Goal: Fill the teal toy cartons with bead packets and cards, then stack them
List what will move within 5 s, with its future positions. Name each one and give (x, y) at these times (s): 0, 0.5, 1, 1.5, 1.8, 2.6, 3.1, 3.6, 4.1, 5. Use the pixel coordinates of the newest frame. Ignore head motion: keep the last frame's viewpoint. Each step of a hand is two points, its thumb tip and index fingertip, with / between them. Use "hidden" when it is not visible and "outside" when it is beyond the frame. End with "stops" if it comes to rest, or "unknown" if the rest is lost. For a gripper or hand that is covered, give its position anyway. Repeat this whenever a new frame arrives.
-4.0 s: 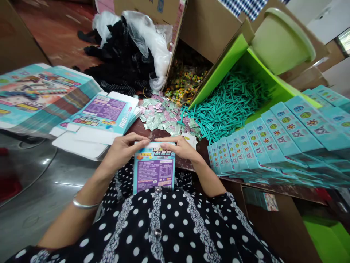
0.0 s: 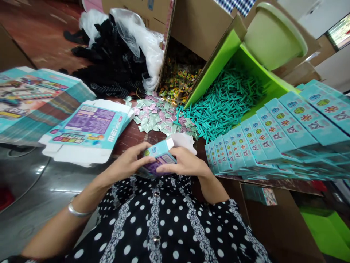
teal toy carton: (159, 157) (156, 152) (154, 160) (153, 165) (155, 165) (154, 167) (148, 143) (134, 170) (135, 172) (132, 170)
white card with sword picture: hidden hidden hidden hidden hidden hidden hidden (182, 143) (182, 143) (164, 130)
left hand: (155, 156)/(155, 154) (144, 138)/(134, 126) (146, 134)/(142, 140) (142, 140)/(139, 145) (152, 145)/(151, 142) (148, 157)/(151, 148) (133, 145)/(121, 130) (144, 154)/(138, 155) (150, 155)/(140, 157) (144, 150)/(138, 155)
right hand: (156, 171)/(159, 162) (169, 133)/(165, 120) (165, 133)/(167, 140) (162, 140)/(166, 144) (160, 148)/(155, 142) (162, 148)/(153, 144) (179, 146)/(177, 140) (177, 152)/(181, 139) (184, 150)/(184, 141) (166, 141)/(165, 142)

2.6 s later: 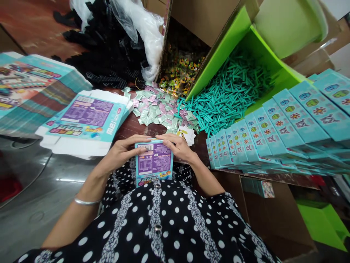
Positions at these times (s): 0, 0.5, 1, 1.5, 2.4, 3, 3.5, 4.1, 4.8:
teal toy carton: (154, 161) (148, 137) (135, 163) (136, 165) (133, 163) (132, 163) (133, 162) (139, 158) (141, 160)
white card with sword picture: hidden hidden (183, 137) (183, 137) (165, 124) (164, 126) (158, 125) (167, 138) hidden
left hand: (148, 151)/(151, 142) (133, 139)/(120, 123) (145, 148)/(139, 149) (151, 149)/(140, 151) (145, 144)/(139, 149) (144, 144)/(139, 148) (144, 142)/(141, 144) (149, 139)/(145, 142) (152, 141)/(147, 144)
right hand: (163, 142)/(153, 138) (180, 140)/(178, 134) (178, 146)/(182, 133) (185, 144)/(185, 135) (166, 135)/(166, 136) (167, 134)/(164, 133) (170, 129)/(169, 126) (162, 138)/(162, 141) (163, 136)/(157, 134)

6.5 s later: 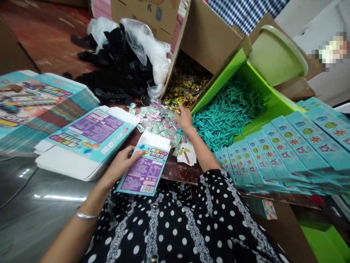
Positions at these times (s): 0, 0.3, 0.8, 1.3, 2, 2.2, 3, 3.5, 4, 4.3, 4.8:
teal toy carton: (145, 168) (145, 166) (142, 165) (142, 165) (145, 167) (144, 168) (146, 196) (146, 196) (146, 175) (148, 176) (151, 181)
clear packet of yellow beads: hidden hidden (165, 98) (145, 87) (158, 83) (160, 101) (173, 164) (190, 154) (178, 143) (175, 137) (182, 130)
black studded toy piece: hidden hidden hidden hidden (154, 101) (163, 122) (174, 176) (190, 168) (176, 149) (176, 142) (177, 137)
thin rubber band: hidden hidden hidden hidden hidden hidden (159, 172) (100, 206) hidden hidden hidden
left hand: (147, 151)/(142, 155) (145, 150)/(142, 154) (143, 150)/(143, 154) (143, 150)/(143, 154) (144, 147)/(141, 144) (149, 146)/(142, 133) (152, 177)/(154, 175) (99, 221)/(96, 208) (133, 170)/(125, 170) (141, 176)/(136, 168) (138, 182)/(141, 168)
right hand: (178, 114)/(176, 110) (177, 102)/(175, 95) (167, 93)/(165, 89) (132, 92)/(131, 92) (155, 88)/(161, 87) (169, 115)/(170, 105) (185, 185)/(179, 165) (201, 166)/(198, 154) (185, 144)/(184, 137) (184, 137)/(186, 130) (187, 128)/(188, 114)

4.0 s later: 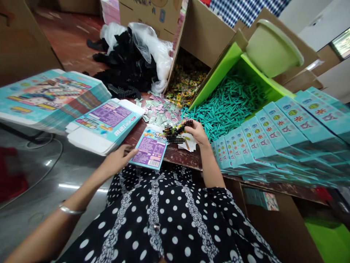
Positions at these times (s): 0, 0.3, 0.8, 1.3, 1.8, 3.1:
teal toy carton: (150, 150) (152, 151) (154, 153) (157, 152) (163, 153) (155, 164)
clear packet of yellow beads: (178, 128) (175, 123) (181, 116) (178, 121) hidden hidden
black studded toy piece: (176, 134) (176, 128) (177, 122) (177, 126) hidden hidden
left hand: (140, 149)/(133, 151) (146, 154)/(142, 150) (144, 157)/(146, 149) (147, 157)/(149, 148) (152, 158)/(153, 148) (146, 136)/(140, 140)
right hand: (183, 128)/(183, 124) (183, 122)/(185, 117) (185, 112)/(186, 102) (183, 117)/(182, 107) (166, 129)/(163, 131) (162, 140)/(170, 142)

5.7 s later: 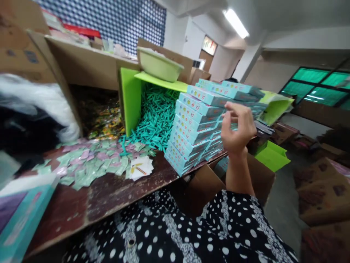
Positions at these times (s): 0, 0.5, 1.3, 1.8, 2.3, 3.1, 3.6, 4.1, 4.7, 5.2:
teal toy carton: hidden outside (94, 222) (96, 200) (105, 210) (105, 212) (103, 215) (85, 215) (80, 206) (85, 239)
right hand: (226, 115)/(225, 101) (80, 209)/(77, 187) (106, 245)/(108, 230) (101, 175)/(97, 156) (106, 175)/(117, 178) (96, 182)/(94, 188) (106, 187)/(98, 193) (117, 212)/(114, 182) (119, 192)/(120, 186) (124, 184)/(126, 181)

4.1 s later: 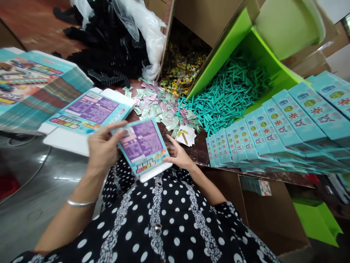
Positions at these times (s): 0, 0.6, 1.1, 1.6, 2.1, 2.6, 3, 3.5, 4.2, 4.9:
teal toy carton: (143, 146) (144, 138) (139, 163) (132, 162) (133, 162) (132, 162) (132, 163) (132, 162) (133, 162) (134, 157)
white card with sword picture: (185, 136) (185, 136) (185, 136) (185, 136) (185, 136) (184, 135) (184, 136) (176, 112) (168, 114) (154, 131)
left hand: (128, 127)/(123, 121) (117, 130)/(109, 126) (150, 155)/(146, 150) (142, 148)/(139, 147) (143, 146)/(142, 143) (143, 145)/(141, 142) (143, 145)/(141, 143) (141, 149)/(140, 145) (143, 148)/(141, 145) (146, 141)/(143, 140)
right hand: (161, 160)/(164, 134) (170, 148)/(168, 141) (176, 144)/(174, 140) (184, 146)/(184, 136) (183, 145)/(184, 136) (184, 140)/(185, 136) (189, 135)/(189, 135) (177, 115)/(172, 115) (170, 122)/(170, 124) (157, 132)/(158, 133)

